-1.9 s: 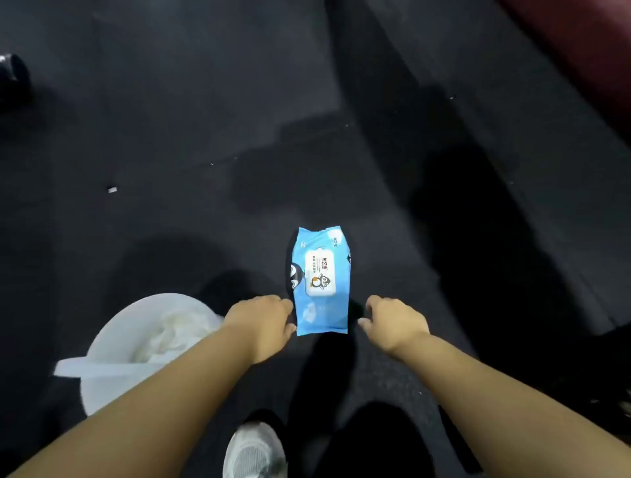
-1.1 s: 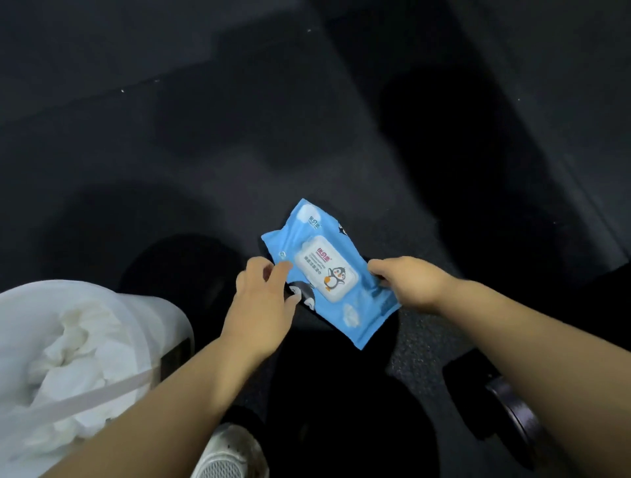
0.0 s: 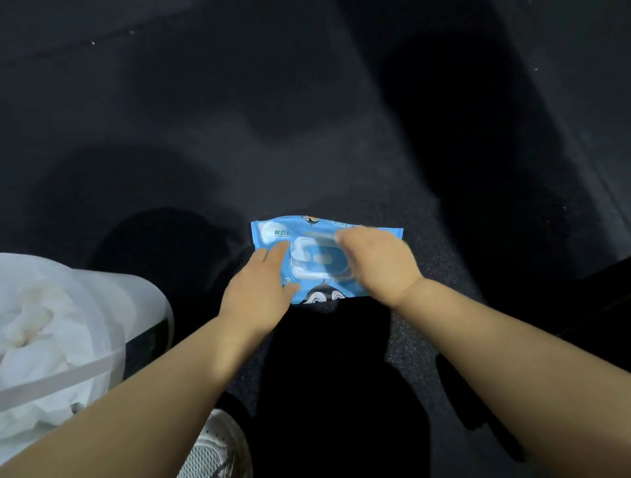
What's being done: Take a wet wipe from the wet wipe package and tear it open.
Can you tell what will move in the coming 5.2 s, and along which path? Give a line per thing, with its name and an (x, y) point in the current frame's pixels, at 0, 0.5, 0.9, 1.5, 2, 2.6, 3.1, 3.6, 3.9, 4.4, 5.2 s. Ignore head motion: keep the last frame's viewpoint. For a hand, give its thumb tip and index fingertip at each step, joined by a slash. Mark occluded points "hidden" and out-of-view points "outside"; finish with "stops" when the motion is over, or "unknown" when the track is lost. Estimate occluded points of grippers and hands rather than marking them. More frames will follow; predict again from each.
blue wet wipe package: (324, 260) (326, 258) (324, 258) (324, 258) (328, 258) (330, 258) (332, 258) (340, 258) (343, 259) (348, 260) (354, 264)
white wet wipe: hidden hidden hidden hidden hidden (334, 256) (335, 253) (341, 253) (343, 258) (353, 258) (371, 262)
left hand: (297, 276)/(286, 232) (301, 278)/(289, 235) (301, 279)/(290, 235) (303, 277)/(304, 220) (305, 278)/(306, 218) (325, 262)/(310, 219) (318, 261)/(319, 217) (320, 256)/(324, 220) (346, 268)/(343, 234) (345, 269)/(342, 230) (346, 274)/(344, 245)
right hand: (346, 253)/(341, 245) (331, 253)/(327, 250) (333, 263)/(336, 269) (325, 254)/(332, 259) (329, 254)/(326, 257) (338, 251)/(339, 254) (343, 244)/(344, 250) (351, 247)/(355, 252) (340, 257)/(337, 259) (364, 253)/(368, 262) (386, 261)/(389, 268)

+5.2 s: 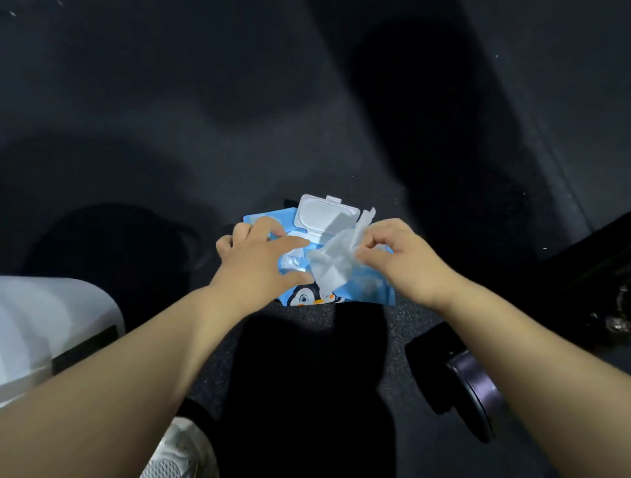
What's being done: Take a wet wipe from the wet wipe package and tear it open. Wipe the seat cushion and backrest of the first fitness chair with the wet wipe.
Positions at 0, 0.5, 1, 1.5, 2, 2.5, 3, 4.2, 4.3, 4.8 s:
white wet wipe: (338, 256) (333, 259) (440, 281) hidden hidden hidden hidden hidden hidden hidden
left hand: (314, 270)/(311, 239) (293, 267)/(298, 242) (290, 418)/(264, 345) unknown
right hand: (354, 255)/(357, 262) (356, 271)/(356, 260) (518, 329)/(500, 284) unknown

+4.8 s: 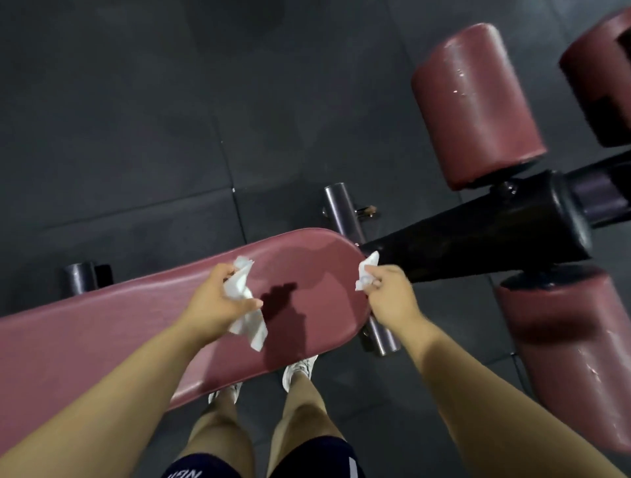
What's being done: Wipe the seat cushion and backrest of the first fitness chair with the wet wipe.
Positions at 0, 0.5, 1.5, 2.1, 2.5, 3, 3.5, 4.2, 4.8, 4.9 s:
white wet wipe: (368, 272) (330, 256) (339, 260) (299, 314) (330, 323) (303, 333) (268, 348) (329, 294) (307, 261) (221, 304)
white wet wipe piece: (246, 303) (215, 298) (234, 299) (248, 318) (245, 319) (245, 320) (241, 319) (189, 328) (173, 322) (173, 324)
left hand: (261, 300)/(244, 276) (230, 281)/(214, 296) (228, 295)/(243, 292) (234, 312)/(265, 291) (238, 312)/(266, 292) (236, 312)/(265, 291) (230, 313)/(265, 291) (179, 326)/(209, 305) (158, 335)/(177, 306) (160, 327)/(180, 302)
right hand: (368, 279)/(360, 291) (330, 252)/(329, 254) (337, 260)/(332, 254) (291, 322)/(295, 328) (319, 343)/(322, 328) (299, 344)/(295, 336) (265, 352)/(266, 350) (326, 298)/(328, 297) (307, 264)/(317, 248) (226, 307)/(223, 297)

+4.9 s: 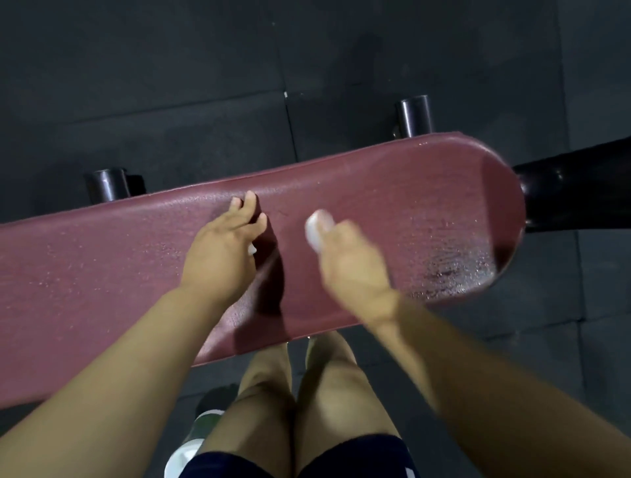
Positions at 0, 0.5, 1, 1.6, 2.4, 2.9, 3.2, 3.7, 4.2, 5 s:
white wet wipe: (317, 230) (313, 197) (260, 178) (257, 231) (297, 275) (285, 306) (338, 308) (278, 286) (248, 238) (106, 225)
white wet wipe piece: (251, 249) (248, 247) (200, 249) (199, 254) (201, 258) (176, 317) (170, 333) (145, 318) (94, 292) (62, 273)
left hand: (236, 252)/(259, 222) (237, 245)/(266, 214) (189, 242)/(218, 200) (183, 243)/(221, 202) (188, 244)/(223, 205) (159, 316)/(188, 273) (155, 336)/(186, 285) (135, 316)/(165, 278) (76, 287)/(117, 241) (51, 274)/(80, 222)
right hand: (327, 234)/(319, 220) (321, 219)/(311, 200) (271, 190)/(255, 169) (269, 248)/(257, 223) (300, 292)/(303, 283) (286, 324)/(292, 299) (345, 315)/(345, 287) (284, 294)/(277, 266) (257, 248)/(247, 229) (123, 241)/(102, 215)

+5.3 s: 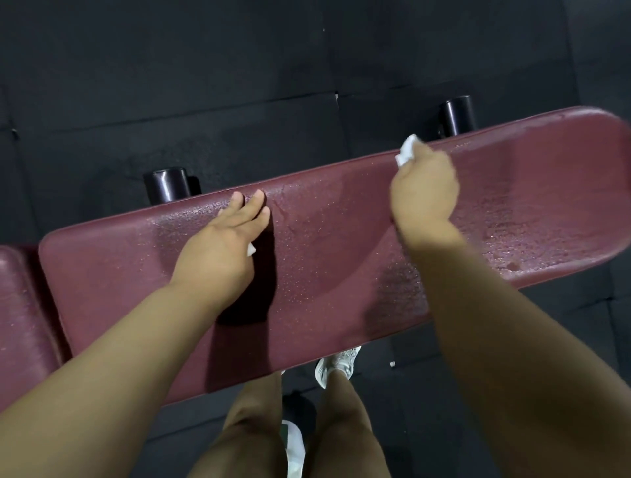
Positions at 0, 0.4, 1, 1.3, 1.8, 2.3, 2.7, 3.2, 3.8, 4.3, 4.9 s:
white wet wipe: (407, 152) (382, 173) (379, 232) (333, 296) (342, 320) (320, 331) (250, 356) (220, 356) (229, 272) (249, 214) (274, 188)
white wet wipe piece: (250, 249) (230, 260) (232, 293) (226, 322) (229, 363) (227, 366) (200, 359) (156, 372) (105, 305) (100, 301) (59, 292)
left hand: (242, 246)/(268, 195) (222, 265)/(241, 214) (220, 292)/(242, 242) (216, 331)/(232, 280) (214, 369)/(240, 309) (208, 363)/(239, 309) (190, 369)/(210, 313) (137, 377)/(162, 318) (108, 327)/(122, 273) (87, 301)/(116, 245) (51, 301)/(57, 239)
right hand: (408, 159)/(404, 148) (390, 175)/(385, 149) (374, 248)/(376, 221) (339, 309)/(322, 290) (349, 334)/(334, 308) (325, 347)/(313, 312) (267, 374)/(252, 346) (234, 363)/(221, 341) (228, 284)/(223, 253) (245, 224)/(244, 199) (275, 199)/(279, 174)

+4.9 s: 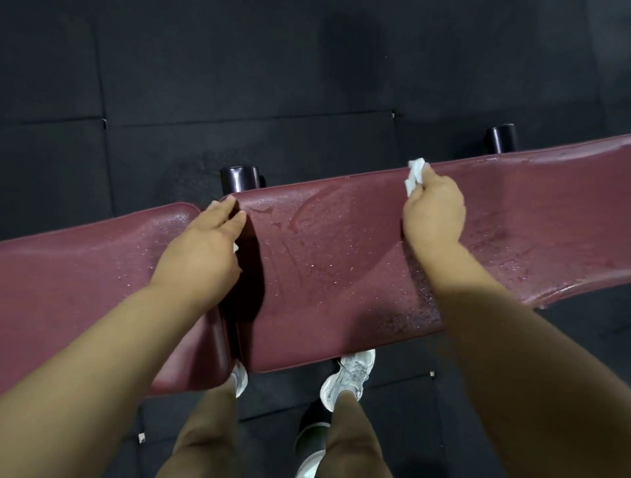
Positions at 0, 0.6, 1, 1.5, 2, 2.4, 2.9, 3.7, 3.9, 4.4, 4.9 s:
white wet wipe: (415, 175) (294, 209) (391, 247) (395, 295) (399, 316) (369, 322) (315, 269) (221, 203) (227, 227) (236, 315) (102, 254)
white wet wipe piece: (235, 247) (210, 256) (215, 258) (241, 309) (246, 322) (242, 318) (161, 273) (132, 258) (132, 263) (108, 287) (38, 302)
left hand: (229, 255)/(239, 200) (205, 250)/(231, 202) (202, 255)/(235, 204) (231, 306)/(258, 256) (236, 323)/(258, 268) (233, 320)/(258, 268) (155, 278)/(181, 232) (124, 254)/(157, 207) (124, 262)/(156, 213) (100, 299)/(125, 245) (28, 304)/(52, 246)
right hand: (419, 184)/(419, 164) (290, 223)/(288, 210) (389, 258)/(404, 238) (392, 299)/(400, 280) (404, 320)/(405, 309) (375, 331)/(376, 298) (324, 275)/(322, 245) (220, 218)/(214, 198) (224, 246)/(218, 213) (233, 321)/(238, 307) (102, 269)/(98, 242)

